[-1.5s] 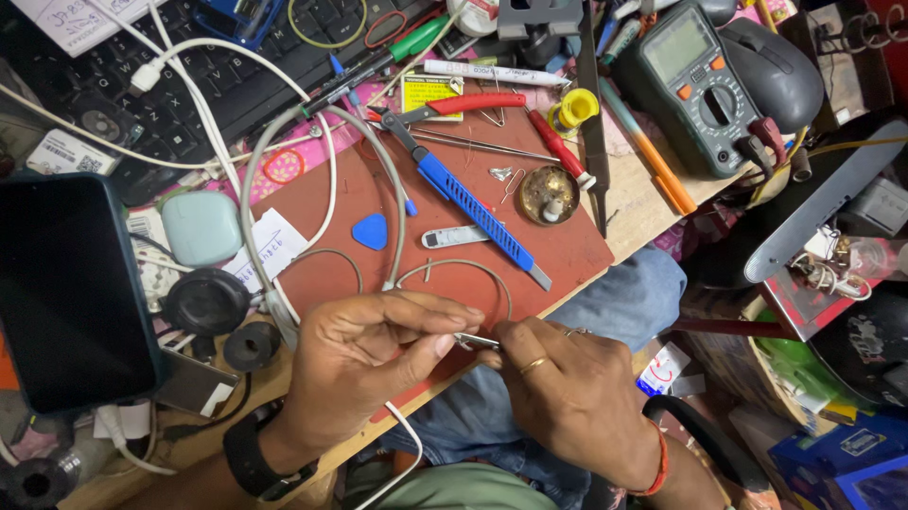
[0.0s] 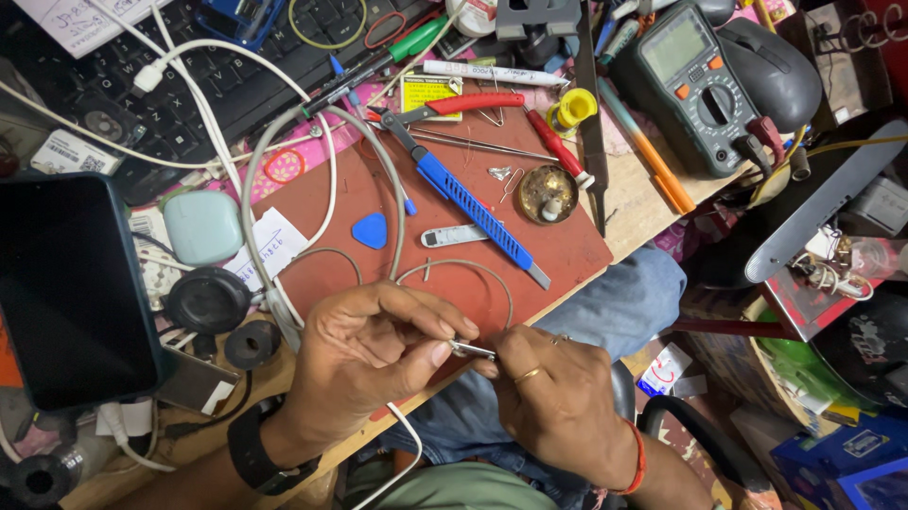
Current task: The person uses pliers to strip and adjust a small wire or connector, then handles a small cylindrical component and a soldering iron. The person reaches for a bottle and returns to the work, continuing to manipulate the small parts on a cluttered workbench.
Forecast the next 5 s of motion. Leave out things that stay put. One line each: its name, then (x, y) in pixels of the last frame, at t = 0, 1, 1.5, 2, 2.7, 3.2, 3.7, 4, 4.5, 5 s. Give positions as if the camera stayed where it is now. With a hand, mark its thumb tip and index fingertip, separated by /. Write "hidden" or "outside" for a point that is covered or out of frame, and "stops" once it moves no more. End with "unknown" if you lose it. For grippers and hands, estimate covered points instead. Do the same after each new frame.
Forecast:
thin grey cable with small connector end: (457, 347) (452, 348) (441, 341) (457, 334) (463, 313) (465, 320) (461, 328) (458, 328) (452, 329) (444, 329)
small metal snips with dark handle: (481, 353) (489, 371) (483, 361) (491, 358) (489, 334) (490, 334) (490, 342) (485, 340) stops
left hand: (436, 353)/(437, 331) (428, 360)/(429, 340) (435, 356)/(422, 316) (445, 348)/(440, 319) (440, 331)/(446, 307) (446, 342)/(446, 320) (448, 351)/(438, 308) (439, 348)/(440, 314) (435, 349)/(425, 316) (429, 340)/(438, 310)
right hand: (496, 360)/(506, 358) (487, 371)/(492, 351) (480, 365)/(482, 345) (478, 354)/(485, 345) (486, 335)/(489, 326) (483, 345)/(487, 341) (489, 357)/(485, 358) (485, 354)/(487, 359) (482, 356)/(485, 361) (485, 351)/(484, 349)

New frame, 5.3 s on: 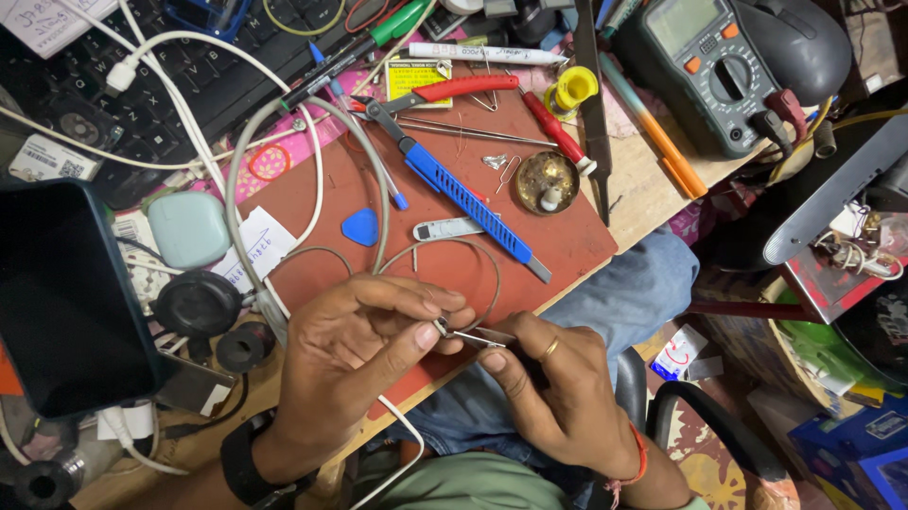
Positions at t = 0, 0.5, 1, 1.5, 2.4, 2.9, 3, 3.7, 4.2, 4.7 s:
right hand: (486, 349)/(491, 343) (485, 349)/(490, 348) (485, 353)/(507, 360) (486, 358)/(509, 362) (484, 355)/(501, 355) (483, 356)/(502, 354) (482, 355)/(503, 355) (483, 357)/(506, 359) (489, 358)/(496, 356) (494, 359)/(507, 352)

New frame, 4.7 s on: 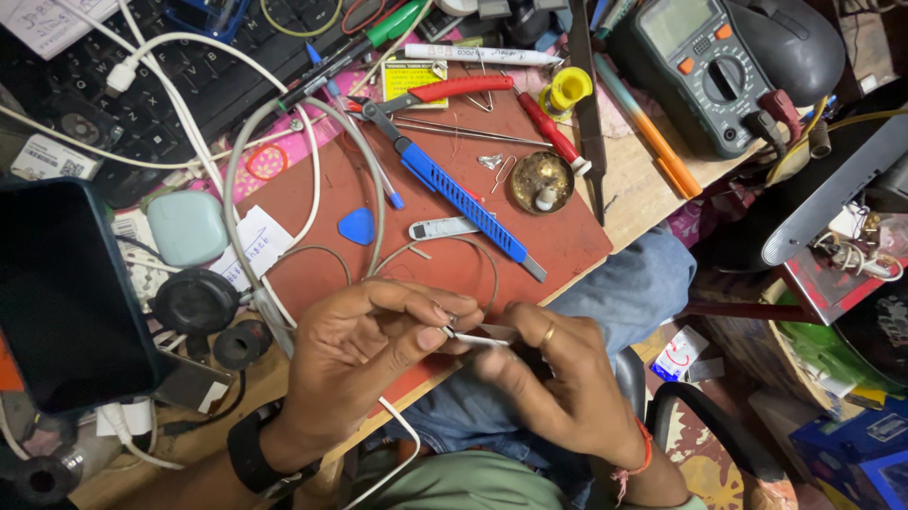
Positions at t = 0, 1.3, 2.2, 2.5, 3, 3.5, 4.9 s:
small metal snips with dark handle: (487, 336) (489, 347) (489, 352) (488, 358) (489, 355) (492, 357) (480, 360)
right hand: (489, 359)/(502, 352) (507, 361)/(486, 359) (499, 368)/(485, 346) (489, 375)/(486, 341) (502, 375)/(487, 350) (503, 377)/(490, 347) (502, 362)/(483, 367)

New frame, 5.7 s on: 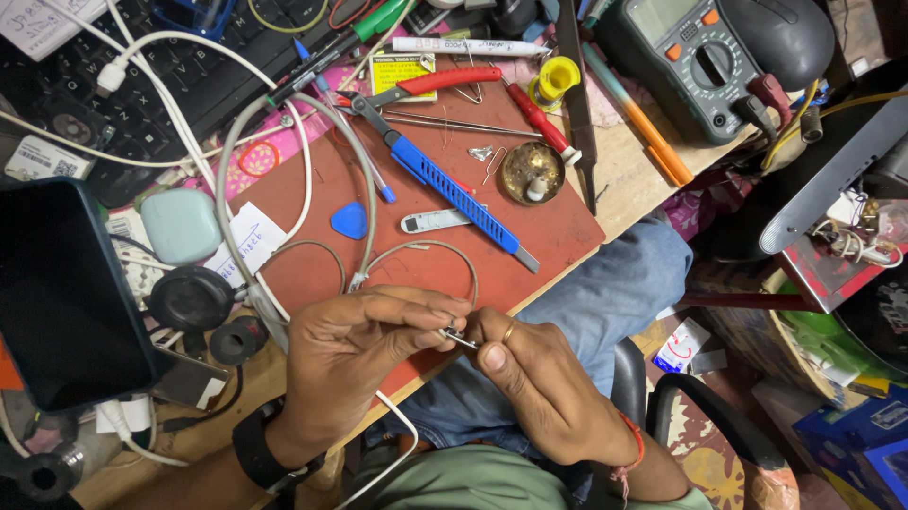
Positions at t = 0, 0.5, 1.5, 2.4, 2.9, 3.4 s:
small metal snips with dark handle: (468, 343) (468, 341) (479, 349) (485, 352) (479, 350) (478, 352)
right hand: (488, 344)/(492, 364) (490, 344)/(488, 365) (501, 346)/(498, 373) (506, 353)/(488, 364) (497, 351)/(495, 370) (498, 354)/(490, 368)

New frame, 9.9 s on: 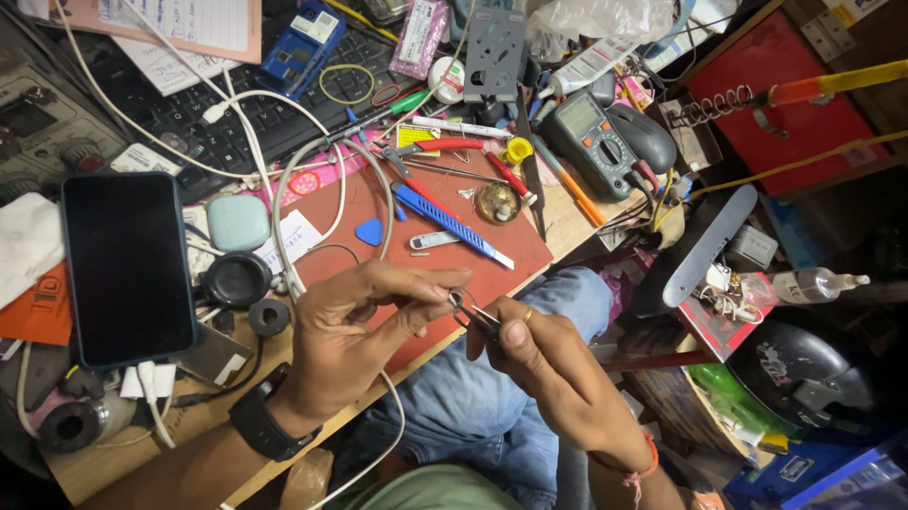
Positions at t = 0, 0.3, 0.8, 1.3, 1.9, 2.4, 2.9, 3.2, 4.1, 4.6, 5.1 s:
thin grey cable with small connector end: (454, 297) (458, 299) (463, 306) (466, 312) (467, 312) (463, 312) (462, 312) (462, 314) (460, 314) (462, 316) (464, 321)
small metal snips with dark handle: (484, 320) (487, 323) (492, 329) (490, 328) (497, 329) (494, 332) (491, 332) (492, 335) stops
left hand: (433, 310)/(438, 295) (439, 310)/(443, 286) (433, 317)/(452, 294) (438, 321)/(456, 299) (442, 317)/(458, 298) (441, 314)/(457, 296) (436, 313)/(454, 292) (440, 315)/(453, 294) (441, 320)/(449, 301) (441, 326)/(450, 306) (442, 328)/(453, 312)

